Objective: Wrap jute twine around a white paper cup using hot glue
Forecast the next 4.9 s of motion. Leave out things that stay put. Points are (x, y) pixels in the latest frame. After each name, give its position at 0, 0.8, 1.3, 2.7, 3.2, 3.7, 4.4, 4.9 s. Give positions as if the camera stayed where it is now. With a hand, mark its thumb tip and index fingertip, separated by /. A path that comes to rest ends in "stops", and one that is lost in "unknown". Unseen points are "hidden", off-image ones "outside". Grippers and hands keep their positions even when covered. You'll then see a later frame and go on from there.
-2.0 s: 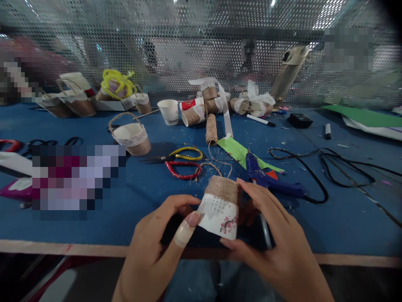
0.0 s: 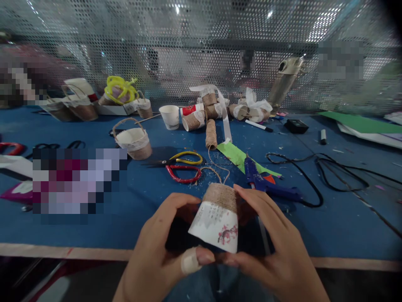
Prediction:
twine-wrapped paper cup with blossom print: (217, 217) (212, 229) (212, 230) (214, 221) (211, 215) (210, 213) (210, 214) (202, 217)
blue hot glue gun: (263, 181) (263, 181) (263, 181) (263, 181) (263, 181) (262, 182) (281, 185) (313, 223)
left hand: (218, 252)/(203, 204) (222, 272)/(204, 193) (224, 277)/(206, 195) (219, 253)/(203, 188) (210, 238)/(195, 187) (212, 235)/(197, 186) (211, 236)/(194, 186) (215, 243)/(196, 185)
right hand: (224, 253)/(233, 190) (228, 243)/(218, 200) (220, 255)/(221, 202) (235, 231)/(222, 192) (246, 218)/(244, 187) (270, 194)/(263, 177) (281, 190)/(277, 183) (280, 210)/(285, 214)

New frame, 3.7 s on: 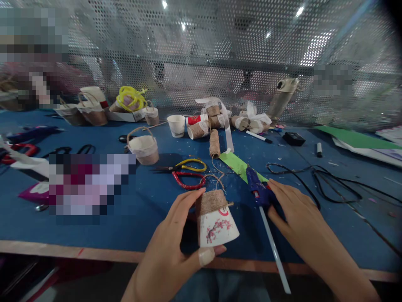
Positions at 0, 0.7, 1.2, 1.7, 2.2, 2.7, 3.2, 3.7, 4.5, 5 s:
twine-wrapped paper cup with blossom print: (215, 218) (214, 220) (209, 221) (210, 221) (207, 217) (204, 218) (202, 215) stops
blue hot glue gun: (263, 190) (281, 194) (310, 229) (304, 217) (287, 208) (286, 211) (280, 245) (280, 249) stops
left hand: (216, 240)/(203, 192) (215, 241)/(200, 191) (220, 247)/(204, 191) (221, 245)/(204, 190) (201, 234)/(190, 190) (201, 233)/(194, 190) (209, 234)/(197, 193) (209, 235)/(192, 187) (208, 233)/(194, 190) (209, 235)/(193, 191)
right hand: (271, 203)/(263, 186) (281, 199)/(277, 192) (280, 217)/(285, 222) (280, 203)/(282, 206) (275, 205)/(276, 210) (273, 205)/(276, 205) (261, 227)/(272, 241) (258, 224)/(271, 245) (260, 227)/(274, 245) (264, 236)/(278, 246)

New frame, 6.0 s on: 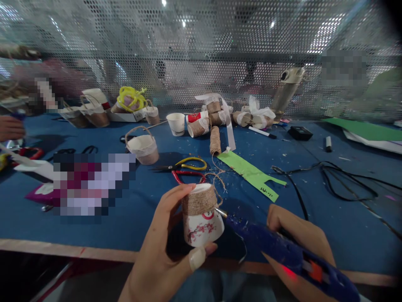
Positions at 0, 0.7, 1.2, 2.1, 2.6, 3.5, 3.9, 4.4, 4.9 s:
twine-wrapped paper cup with blossom print: (202, 215) (199, 215) (199, 215) (202, 215) (203, 217) (204, 218) (204, 218) (205, 221) (207, 225)
blue hot glue gun: (286, 252) (286, 247) (284, 245) (284, 238) (269, 215) (255, 206) (249, 197) (239, 181) (239, 181)
left hand: (211, 236)/(189, 190) (213, 237)/(182, 190) (213, 237)/(183, 189) (216, 236)/(187, 189) (215, 236)/(186, 190) (215, 240)/(191, 191) (216, 242)/(192, 192) (217, 245)/(193, 193) (217, 258)/(198, 195)
right hand: (268, 235)/(283, 249) (265, 234)/(284, 249) (263, 230)/(281, 246) (266, 229)/(270, 228) (279, 218)/(269, 212) (276, 214)/(255, 200) (265, 204)/(251, 188) (262, 207)/(247, 187) (236, 212)/(218, 196)

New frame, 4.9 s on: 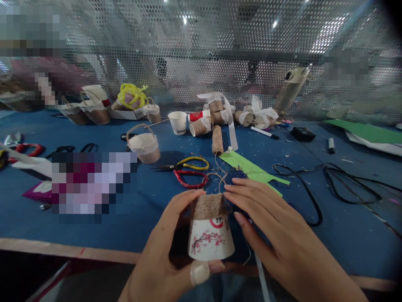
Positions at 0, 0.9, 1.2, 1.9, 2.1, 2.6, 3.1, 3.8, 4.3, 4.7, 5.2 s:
twine-wrapped paper cup with blossom print: (210, 226) (212, 235) (210, 230) (210, 231) (211, 231) (212, 231) (211, 228) stops
jute twine strand: (222, 176) (222, 176) (222, 176) (224, 184) (224, 185) (229, 194) (241, 196) (243, 197) stops
left hand: (221, 260)/(202, 196) (226, 270)/(203, 202) (225, 264)/(202, 198) (225, 267)/(201, 199) (223, 263)/(200, 198) (224, 264)/(202, 199) (223, 264)/(200, 198) (225, 257)/(198, 196) (220, 254)/(196, 196) (221, 254)/(198, 197) (228, 257)/(200, 197)
right hand: (240, 214)/(222, 197) (235, 217)/(219, 200) (240, 216)/(224, 211) (240, 214)/(231, 224) (237, 215)/(228, 223) (246, 222)/(237, 235) (241, 220)/(236, 228) (238, 240)/(239, 248) (238, 242)/(238, 250) (243, 242)/(241, 251) (245, 232)/(245, 244)

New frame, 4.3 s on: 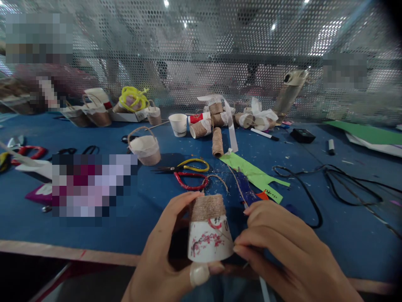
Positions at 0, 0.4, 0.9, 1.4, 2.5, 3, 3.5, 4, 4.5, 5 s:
left hand: (221, 256)/(196, 198) (222, 256)/(198, 199) (229, 259)/(201, 199) (224, 257)/(198, 200) (218, 248)/(200, 196) stops
right hand: (238, 244)/(239, 252) (243, 245)/(241, 253) (245, 235)/(245, 246) (242, 246)/(241, 260) (243, 243)/(232, 248) (245, 242)/(230, 248) (232, 257)/(219, 227) (242, 234)/(232, 237) (253, 242)/(234, 245) (265, 248)/(248, 264)

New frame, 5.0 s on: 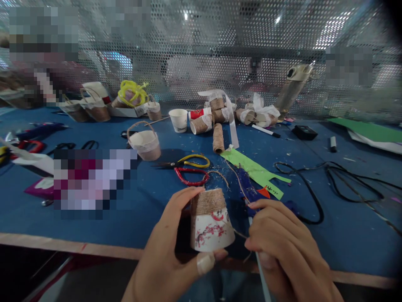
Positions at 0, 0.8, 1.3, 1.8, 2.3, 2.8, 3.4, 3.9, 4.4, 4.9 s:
left hand: (220, 243)/(203, 191) (221, 242)/(202, 191) (220, 245)/(202, 193) (221, 247)/(202, 194) (221, 251)/(200, 194) (221, 248)/(200, 192) (221, 253)/(204, 195) (222, 250)/(205, 193) (220, 252)/(200, 195) (222, 246)/(200, 193)
right hand: (265, 243)/(249, 258) (261, 240)/(244, 254) (252, 238)/(240, 251) (245, 233)/(236, 244) (244, 231)/(235, 244) (242, 230)/(232, 235) (242, 229)/(234, 233) (243, 230)/(233, 234) (247, 234)/(242, 250) (246, 232)/(240, 251)

